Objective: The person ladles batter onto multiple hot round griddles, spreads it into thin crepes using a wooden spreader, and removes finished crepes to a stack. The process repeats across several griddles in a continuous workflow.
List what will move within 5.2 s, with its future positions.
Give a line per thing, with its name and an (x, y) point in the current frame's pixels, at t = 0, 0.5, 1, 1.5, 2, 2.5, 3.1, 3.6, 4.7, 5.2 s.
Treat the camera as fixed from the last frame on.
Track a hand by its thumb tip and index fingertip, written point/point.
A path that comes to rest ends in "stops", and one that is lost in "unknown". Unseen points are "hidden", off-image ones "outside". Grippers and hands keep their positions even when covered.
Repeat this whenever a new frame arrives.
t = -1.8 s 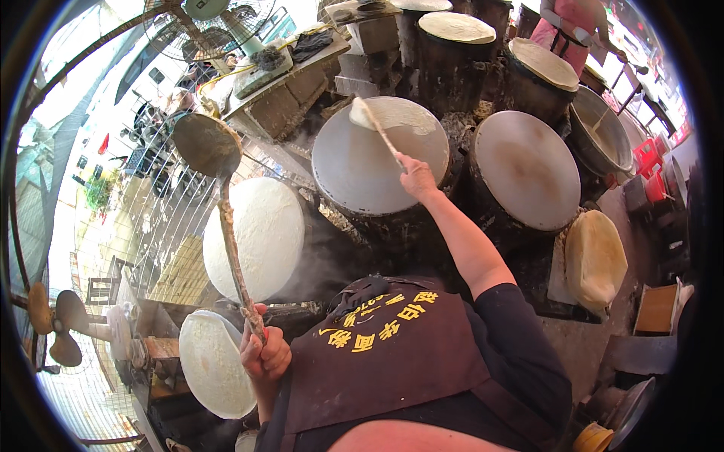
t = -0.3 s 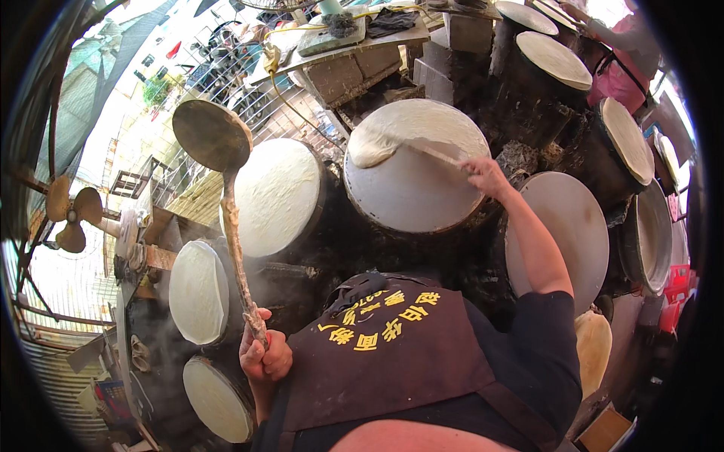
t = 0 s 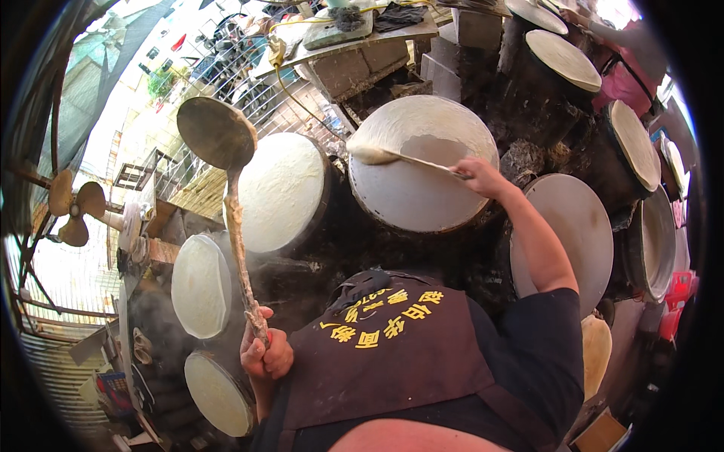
long-handled metal ladle: (233, 203) (233, 202) (244, 204) (283, 182) (259, 183) (288, 198) (321, 191) (350, 177) (359, 192) (367, 185)
wooden spreader stick: (423, 163) (432, 170) (429, 173) (469, 209) (367, 188) (446, 208) (456, 206) (462, 199) (480, 178) (467, 173)
left hand: (251, 343)/(265, 306) (252, 345)/(267, 308) (266, 350)/(280, 310) (269, 324)/(293, 290) (231, 304)/(256, 274) (237, 299)/(267, 276) (260, 298)/(291, 276) (277, 292)/(312, 268) (285, 307)/(317, 281) (295, 293)/(328, 274)
right hand: (469, 176)/(455, 166) (484, 174)/(471, 166) (501, 167)/(488, 163) (525, 232)/(516, 218) (380, 252)/(386, 232) (436, 271)/(445, 251) (458, 269)/(465, 248) (469, 255)/(476, 235) (475, 211)/(485, 187) (464, 221)/(473, 198)

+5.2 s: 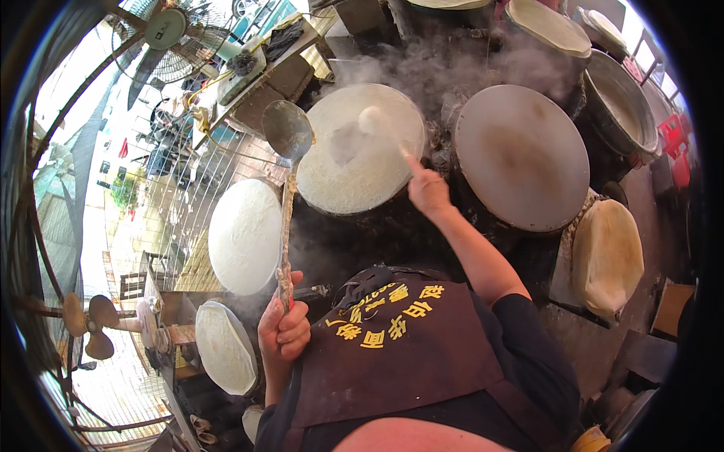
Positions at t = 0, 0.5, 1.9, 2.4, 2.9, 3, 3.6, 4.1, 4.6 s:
long-handled metal ladle: (291, 186) (296, 179) (306, 179) (331, 212) (284, 234) (284, 239) (331, 229) (535, 184) (559, 158)
wooden spreader stick: (395, 138) (371, 159) (397, 190) (344, 202) (380, 199) (388, 173) (406, 246) (547, 216) (579, 204)
left hand: (273, 302)/(297, 276) (275, 293)/(299, 266) (318, 225)/(315, 216) (342, 232)/(350, 234) (274, 306)/(280, 281) (273, 308)/(280, 285) (305, 285)/(317, 262) (487, 222)/(499, 217) (533, 203)/(531, 182)
right hand: (416, 180)/(413, 156) (396, 198)/(391, 174) (411, 223)/(406, 198) (398, 248)/(387, 222) (407, 223)/(388, 204) (408, 204)/(391, 182) (436, 300)/(436, 275) (535, 296)/(550, 275) (557, 278)/(573, 256)

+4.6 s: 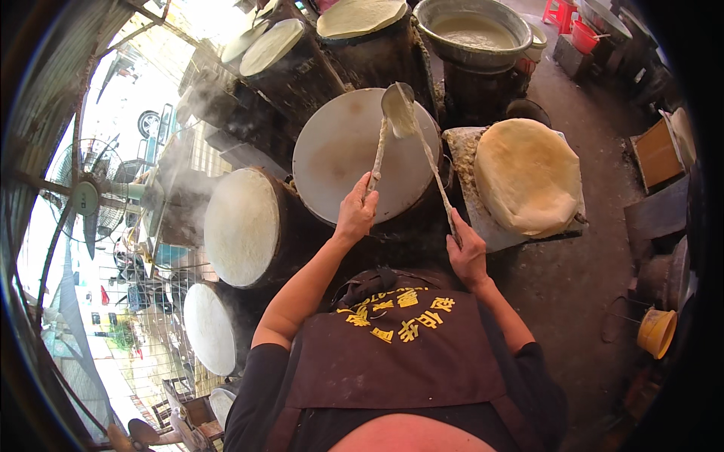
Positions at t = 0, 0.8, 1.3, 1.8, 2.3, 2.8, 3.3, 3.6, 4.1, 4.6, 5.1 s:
long-handled metal ladle: (382, 138) (298, 130) (207, 197) (219, 214) (217, 217) (214, 226) stops
wooden spreader stick: (431, 160) (434, 168) (404, 131) (364, 121) (342, 123) (332, 142) (330, 155) (334, 141) (353, 165) (378, 167) (384, 155)
left hand: (376, 194)/(371, 175) (289, 207)/(293, 188) (219, 296)/(235, 268) (224, 322)/(240, 296) (222, 324)/(238, 300) (220, 324)/(236, 301) (229, 329)/(245, 302) (235, 328)/(252, 302) (240, 331)/(257, 303) (241, 337)/(260, 308) (244, 346)/(264, 315)
right hand: (453, 239)/(456, 210) (437, 232)/(444, 205) (417, 187)/(418, 162) (389, 168)/(385, 147) (377, 164)/(371, 144) (376, 174)/(363, 155) (388, 174)/(371, 157) (394, 155)/(376, 141) (422, 158)/(398, 150) (451, 140)/(430, 137) (446, 137)/(429, 136)

